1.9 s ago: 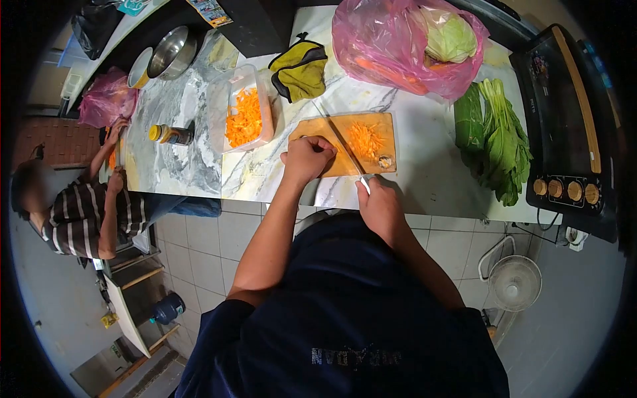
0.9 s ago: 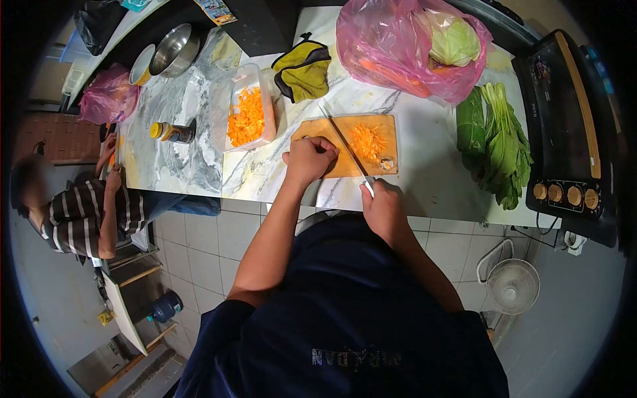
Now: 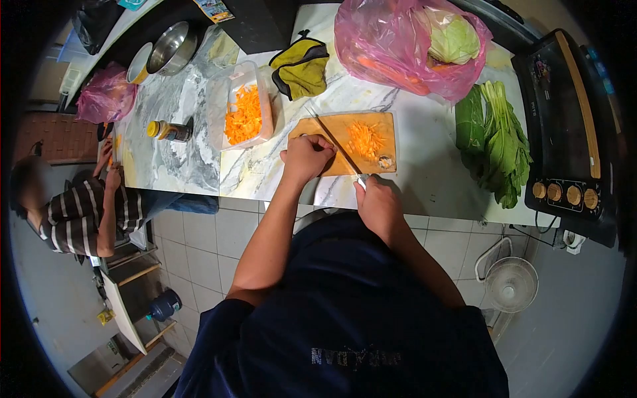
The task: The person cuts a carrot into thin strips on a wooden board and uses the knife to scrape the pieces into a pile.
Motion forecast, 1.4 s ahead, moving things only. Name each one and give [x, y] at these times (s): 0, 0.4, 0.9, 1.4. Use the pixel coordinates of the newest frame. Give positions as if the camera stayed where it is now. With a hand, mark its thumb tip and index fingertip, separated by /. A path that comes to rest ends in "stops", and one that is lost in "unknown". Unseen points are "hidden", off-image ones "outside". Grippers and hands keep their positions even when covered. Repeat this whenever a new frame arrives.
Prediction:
kitchen knife with white handle: [340, 148] [348, 149] [358, 148] [357, 147]
left hand: [335, 150]/[327, 152] [335, 150]/[329, 151] [349, 154]/[345, 150] [360, 169]/[355, 150]
right hand: [357, 184]/[368, 190] [363, 185]/[370, 194] [376, 182]/[385, 191] [381, 183]/[392, 186]

